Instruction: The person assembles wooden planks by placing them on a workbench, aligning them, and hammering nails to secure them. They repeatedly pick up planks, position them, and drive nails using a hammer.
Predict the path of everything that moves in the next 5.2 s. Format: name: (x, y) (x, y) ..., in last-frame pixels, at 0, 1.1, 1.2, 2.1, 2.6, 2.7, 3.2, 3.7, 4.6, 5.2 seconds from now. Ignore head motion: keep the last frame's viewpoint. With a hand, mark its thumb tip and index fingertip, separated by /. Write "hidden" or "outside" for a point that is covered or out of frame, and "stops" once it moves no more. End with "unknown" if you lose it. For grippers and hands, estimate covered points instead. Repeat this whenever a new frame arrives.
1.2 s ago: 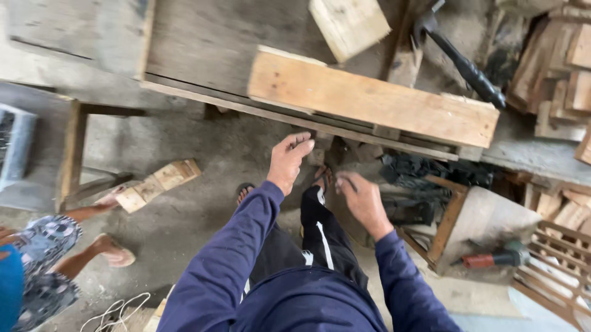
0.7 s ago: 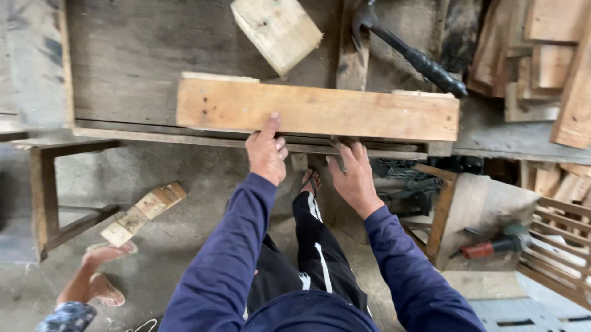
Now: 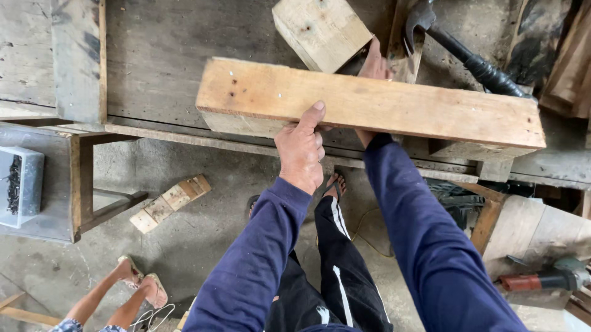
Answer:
long wooden plank with end blocks: (369, 103) (362, 96) (363, 100) (359, 113) (359, 106) (358, 107) (352, 103) (363, 105) (358, 104) (371, 100)
pale square wooden block: (321, 32) (335, 63) (331, 60) (345, 142) (349, 134) (346, 134) (345, 133) (358, 77) (360, 74) hidden
left hand: (321, 105)/(320, 113) (329, 101)/(328, 110) (328, 106)/(327, 110) (304, 133)/(271, 140) (309, 135)/(312, 67) (313, 138)/(314, 65) (306, 133)/(311, 67) (311, 132)/(303, 69) (304, 133)/(312, 60) (311, 76)/(304, 56)
right hand: (330, 74)/(376, 33) (307, 134)/(353, 113) (306, 131)/(335, 106) (347, 155)/(365, 131) (357, 141)/(352, 126) (349, 140)/(354, 122) (344, 145)/(377, 121) (351, 138)/(372, 123) (350, 136)/(377, 124) (271, 145)/(288, 116)

